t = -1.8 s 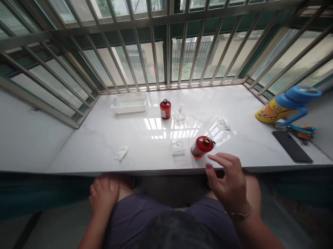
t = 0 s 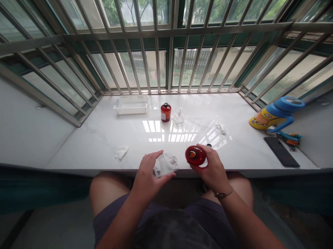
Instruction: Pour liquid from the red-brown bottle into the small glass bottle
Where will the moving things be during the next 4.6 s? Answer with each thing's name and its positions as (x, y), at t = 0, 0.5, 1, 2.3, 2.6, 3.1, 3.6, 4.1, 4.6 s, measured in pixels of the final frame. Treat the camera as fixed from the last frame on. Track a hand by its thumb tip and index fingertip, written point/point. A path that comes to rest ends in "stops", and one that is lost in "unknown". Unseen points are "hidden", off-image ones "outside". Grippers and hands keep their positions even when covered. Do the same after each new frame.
red-brown bottle: (196, 156) (195, 155) (193, 154) (198, 151) (198, 151) (198, 151) (198, 151) (198, 150) (191, 150)
small clear glass bottle: (165, 165) (170, 166) (169, 166) (142, 162) (140, 158) (140, 154) stops
crumpled white tissue: (121, 152) (121, 152) (121, 152) (121, 152) (121, 152) (121, 152) (122, 149) (124, 147) (121, 139)
left hand: (171, 172)/(163, 153) (175, 174)/(166, 154) (175, 174)/(166, 154) (146, 166)/(136, 155) (145, 160)/(135, 152) (133, 162)/(127, 150) (120, 153)/(117, 151) (123, 153)/(122, 153) (123, 141)/(122, 141)
right hand: (193, 161)/(198, 145) (195, 159)/(196, 143) (190, 160)/(195, 143) (204, 161)/(210, 146) (213, 162)/(212, 162) (208, 168)/(206, 170) (205, 170)/(202, 171) (198, 160)/(207, 143) (186, 159)/(194, 144)

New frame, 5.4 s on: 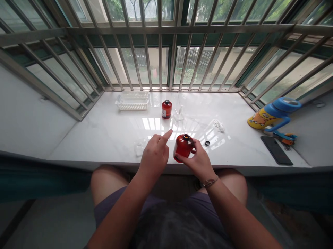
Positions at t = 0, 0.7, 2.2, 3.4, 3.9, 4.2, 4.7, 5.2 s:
red-brown bottle: (183, 148) (187, 148) (189, 151) (187, 151) (189, 153) (202, 154) (209, 156) (206, 158)
crumpled white tissue: hidden hidden (181, 151) (180, 154) (158, 145) (118, 144) (117, 148) (115, 150)
left hand: (164, 145)/(173, 133) (167, 153)/(178, 143) (182, 149)/(186, 144) (177, 153)/(178, 150) (154, 143)/(152, 140) (115, 142)/(114, 140) (115, 147)/(114, 147) (118, 146)/(118, 148)
right hand: (176, 155)/(186, 140) (179, 156)/(189, 140) (181, 158)/(189, 143) (180, 159)/(190, 144) (184, 161)/(193, 146) (196, 159)/(207, 148) (203, 160)/(212, 151) (200, 162)/(209, 152)

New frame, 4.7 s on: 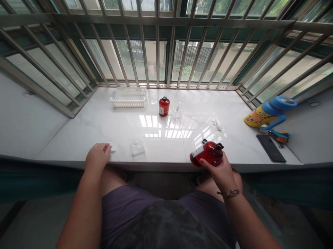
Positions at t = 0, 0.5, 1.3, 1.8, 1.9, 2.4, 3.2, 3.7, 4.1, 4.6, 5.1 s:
red-brown bottle: (206, 154) (203, 156) (201, 158) (194, 152) (192, 151) stops
small clear glass bottle: (137, 147) (137, 147) (138, 143) (166, 157) (168, 159) stops
left hand: (109, 146)/(109, 145) (112, 146)/(112, 147) (144, 149)/(135, 138) (170, 167)/(162, 144) (173, 169)/(165, 146) (174, 169)/(167, 146) (174, 169)/(167, 147) stops
right hand: (201, 159)/(209, 150) (198, 161)/(207, 150) (193, 163)/(204, 150) (189, 159)/(198, 144) (190, 158)/(197, 142) (190, 155)/(192, 141) (193, 153)/(192, 142) stops

